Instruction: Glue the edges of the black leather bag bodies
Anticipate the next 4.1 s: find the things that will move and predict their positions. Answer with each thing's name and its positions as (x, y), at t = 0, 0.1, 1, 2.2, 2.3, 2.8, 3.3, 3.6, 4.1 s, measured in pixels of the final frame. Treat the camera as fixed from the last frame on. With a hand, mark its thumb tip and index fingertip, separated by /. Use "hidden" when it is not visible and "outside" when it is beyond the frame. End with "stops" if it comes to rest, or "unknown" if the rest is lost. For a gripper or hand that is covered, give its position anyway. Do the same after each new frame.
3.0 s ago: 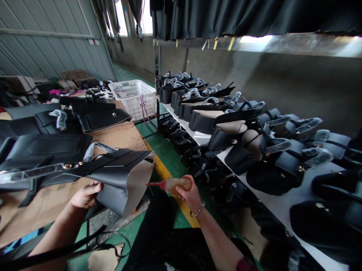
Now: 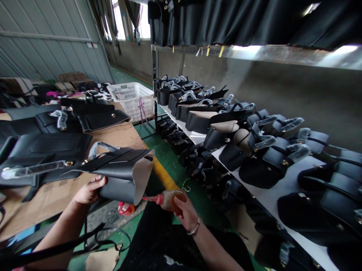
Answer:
black leather bag body: (124, 174) (125, 174) (132, 164) (139, 165) stops
glue squeeze bottle with red nozzle: (170, 199) (173, 201) (181, 184) (186, 171) (185, 172) (187, 169) (185, 176) (186, 176) (184, 180)
left hand: (109, 180)/(106, 181) (111, 180)/(110, 181) (119, 154)/(119, 153) (126, 167)/(126, 168) unknown
right hand: (175, 197)/(175, 193) (179, 197)/(172, 196) (186, 183)/(181, 181) (186, 173)/(192, 168) (186, 174)/(191, 169) (188, 169)/(193, 166) (186, 177)/(191, 172) (188, 176)/(193, 172) (185, 181)/(190, 176)

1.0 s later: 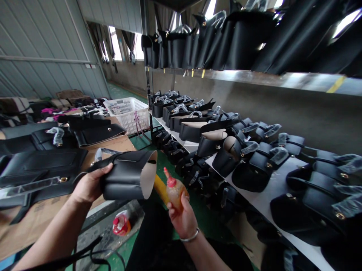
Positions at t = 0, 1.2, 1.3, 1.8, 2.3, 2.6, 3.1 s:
black leather bag body: (128, 175) (135, 176) stops
glue squeeze bottle with red nozzle: (176, 193) (181, 180) (180, 181) (182, 178) (180, 185) (182, 185) (179, 189)
left hand: (116, 166)/(116, 165) (122, 179)/(122, 180) unknown
right hand: (181, 191)/(176, 190) (181, 181)/(186, 177) (181, 183)/(186, 178) (182, 178)/(187, 174) (182, 185)/(186, 180) (183, 185)/(188, 181) (181, 190)/(185, 185)

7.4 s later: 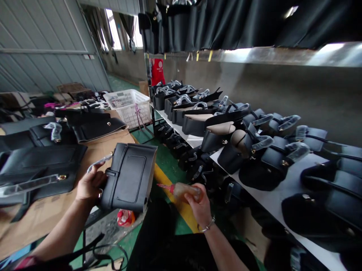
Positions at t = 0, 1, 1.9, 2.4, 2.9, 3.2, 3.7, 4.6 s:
glue squeeze bottle with red nozzle: (184, 192) (179, 193) (178, 201) (176, 201) (177, 201) (176, 203) (175, 206) (185, 197)
left hand: (98, 165)/(103, 165) (99, 166)/(106, 164) (102, 165)/(107, 164) (104, 165)/(108, 164) (104, 165)/(108, 164) (103, 164)/(108, 164) (103, 165)/(108, 164) (105, 157)/(117, 163)
right hand: (186, 194)/(192, 188) (179, 194)/(184, 188) (179, 201)/(183, 194) (177, 201)/(182, 194) (178, 202)/(183, 195) (178, 204)/(183, 197) (176, 206)/(181, 198) (187, 197)/(191, 192)

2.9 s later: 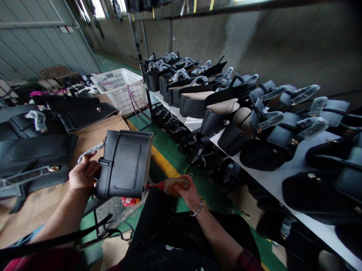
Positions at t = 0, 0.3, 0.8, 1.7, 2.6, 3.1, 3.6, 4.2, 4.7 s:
black leather bag body: (124, 164) (124, 164) (124, 164) (124, 167) (101, 141) (104, 160) stops
glue squeeze bottle with red nozzle: (174, 186) (173, 188) (172, 191) (182, 182) (185, 180) (178, 175) (171, 171) (170, 180) (170, 172)
left hand: (89, 156)/(95, 154) (88, 155)/(95, 154) (89, 155)/(95, 154) (90, 148)/(105, 152) (70, 171)/(74, 159) (74, 175)/(70, 170) (73, 178)/(64, 178) (80, 176)/(65, 177) (78, 177)/(65, 180)
right hand: (175, 187)/(180, 179) (174, 189)/(180, 181) (173, 191)/(178, 183) (183, 181)/(188, 176) (185, 181)/(192, 174) (179, 178)/(186, 170) (171, 172)/(177, 166) (170, 182)/(176, 176) (171, 174)/(177, 168)

